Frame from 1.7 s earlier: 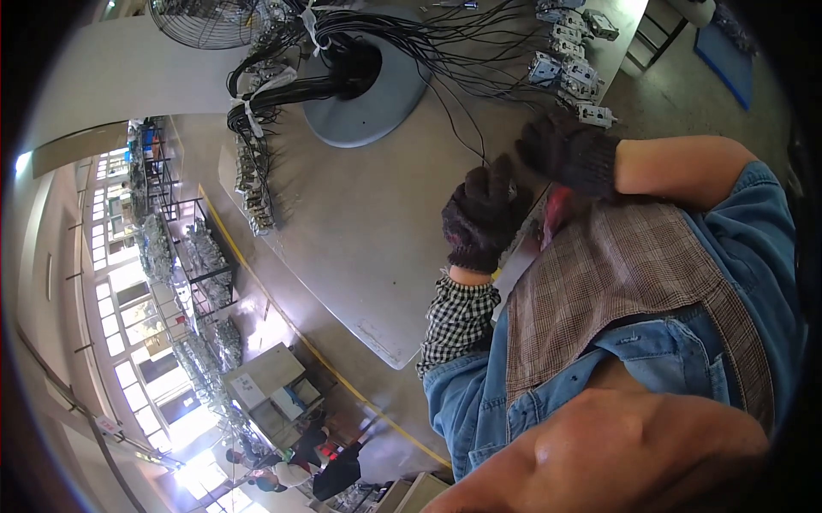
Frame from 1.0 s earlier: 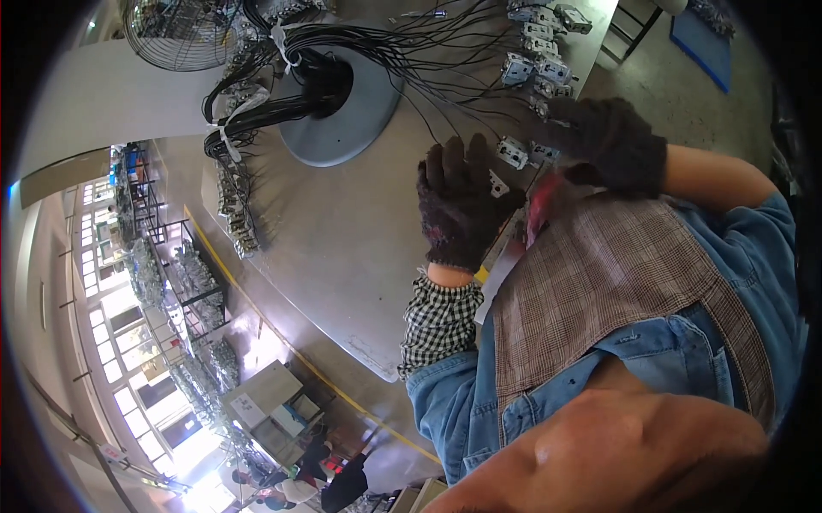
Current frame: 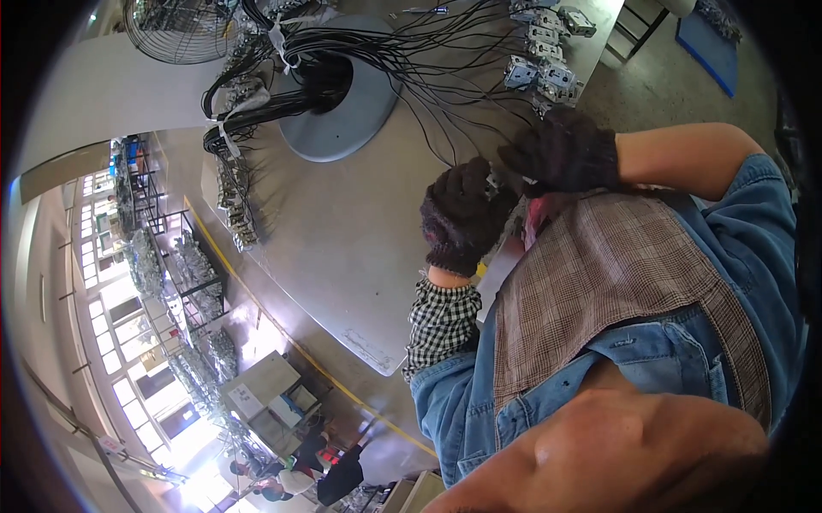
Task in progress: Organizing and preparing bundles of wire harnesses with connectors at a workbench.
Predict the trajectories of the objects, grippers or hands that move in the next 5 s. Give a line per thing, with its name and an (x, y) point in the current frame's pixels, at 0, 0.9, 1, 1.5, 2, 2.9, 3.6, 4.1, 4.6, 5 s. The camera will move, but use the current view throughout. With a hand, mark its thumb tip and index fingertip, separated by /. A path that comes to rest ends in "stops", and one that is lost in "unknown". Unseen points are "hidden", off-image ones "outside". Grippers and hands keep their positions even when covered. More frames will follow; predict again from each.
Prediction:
bundle of black wires with metal connectors: (434, 69) (421, 71) (424, 69) (423, 71) (429, 68) (425, 75) (412, 69) (418, 78) stops
left hand: (509, 193)/(486, 163) (496, 193)/(473, 165) (497, 193)/(474, 162) (536, 188)/(487, 140) (529, 178)/(497, 156) (516, 169)/(486, 145) (564, 147)/(520, 121) (544, 154)/(497, 127) (554, 153)/(490, 118) (551, 130)/(514, 119)
right hand: (530, 185)/(500, 149) (498, 197)/(475, 156) (496, 197)/(467, 156) (551, 149)/(520, 117) (549, 103)/(524, 65) (521, 112)/(494, 76) (530, 110)/(498, 94) (547, 125)/(516, 114) (562, 117)/(527, 81) (555, 133)/(514, 96)

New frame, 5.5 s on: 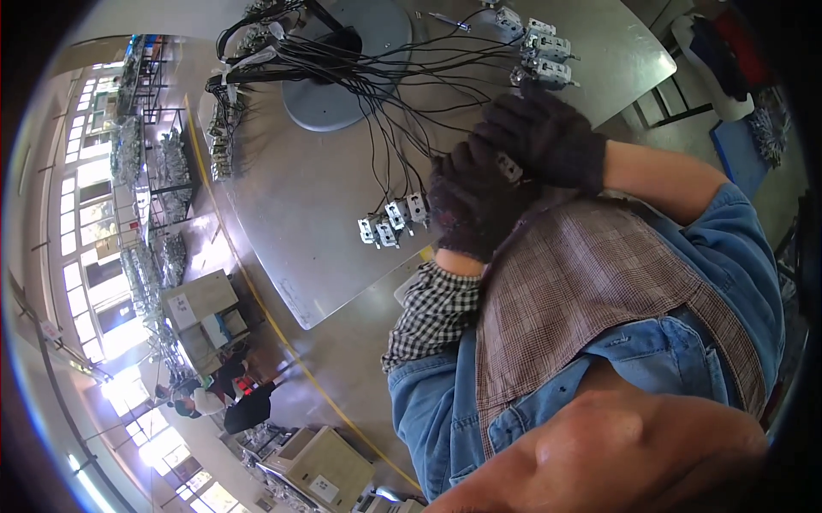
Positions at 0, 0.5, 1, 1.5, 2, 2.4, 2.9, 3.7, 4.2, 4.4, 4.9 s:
left hand: (523, 177)/(481, 144) (517, 186)/(479, 155) (513, 180)/(472, 148) (512, 179)/(478, 162) (531, 169)/(487, 121) (546, 147)/(513, 118) (543, 147)/(512, 126) (555, 143)/(522, 126) (550, 138)/(519, 122) (546, 139)/(517, 128) (551, 152)/(518, 138)
right hand: (509, 150)/(483, 117) (506, 158)/(486, 135) (510, 158)/(481, 125) (511, 169)/(486, 136) (569, 167)/(539, 113) (544, 110)/(530, 67) (515, 116)/(496, 96) (534, 96)/(507, 53) (533, 83)/(507, 48) (535, 102)/(509, 65) (539, 89)/(505, 61)

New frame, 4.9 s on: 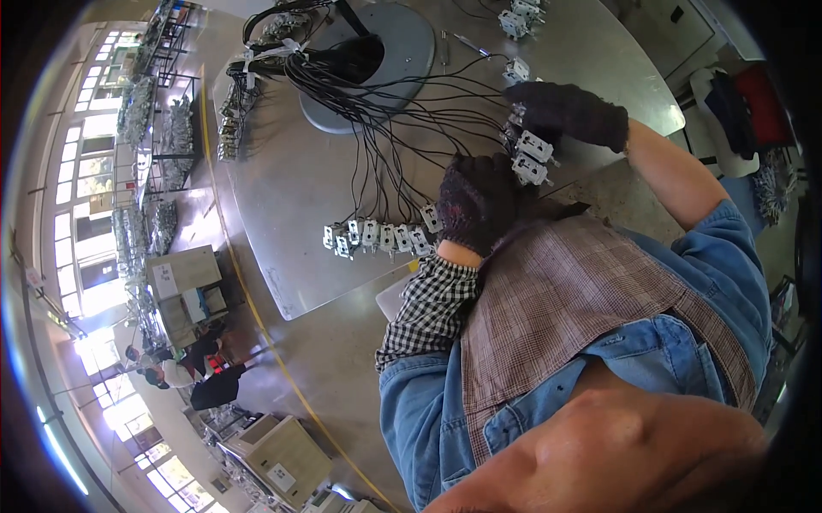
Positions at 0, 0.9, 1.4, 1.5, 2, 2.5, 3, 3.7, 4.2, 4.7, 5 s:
left hand: (531, 189)/(502, 171) (527, 188)/(501, 169) (528, 186)/(500, 167) (532, 183)/(498, 166) (532, 192)/(497, 169) (536, 188)/(500, 145) (541, 174)/(497, 150) stops
right hand: (529, 128)/(502, 97) (543, 182)/(512, 144) (531, 173)/(506, 147) (525, 177)/(505, 150) (553, 131)/(500, 92) (537, 157)/(496, 125) (544, 161)/(504, 130) (533, 158)/(515, 141) (558, 116)/(526, 70) (551, 101)/(508, 81) (519, 95)/(494, 81)

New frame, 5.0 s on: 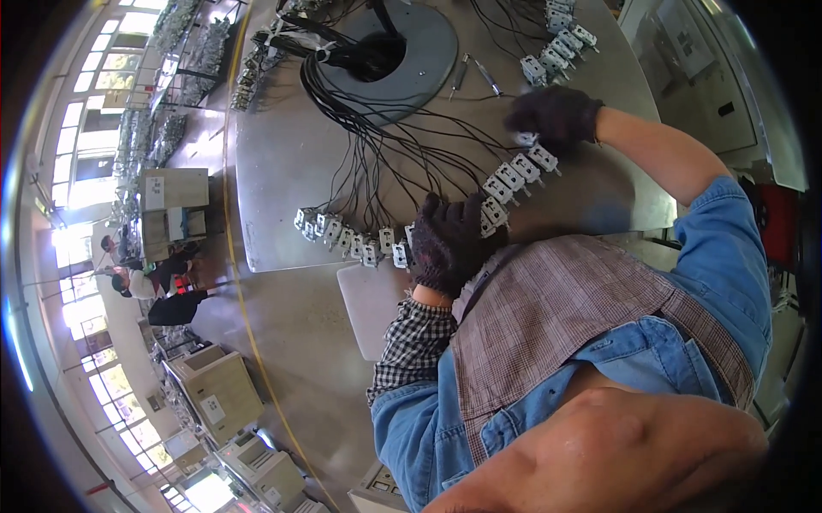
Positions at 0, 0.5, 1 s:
right hand: (518, 143)/(500, 121) (538, 108)/(532, 81) (521, 116)/(492, 100)

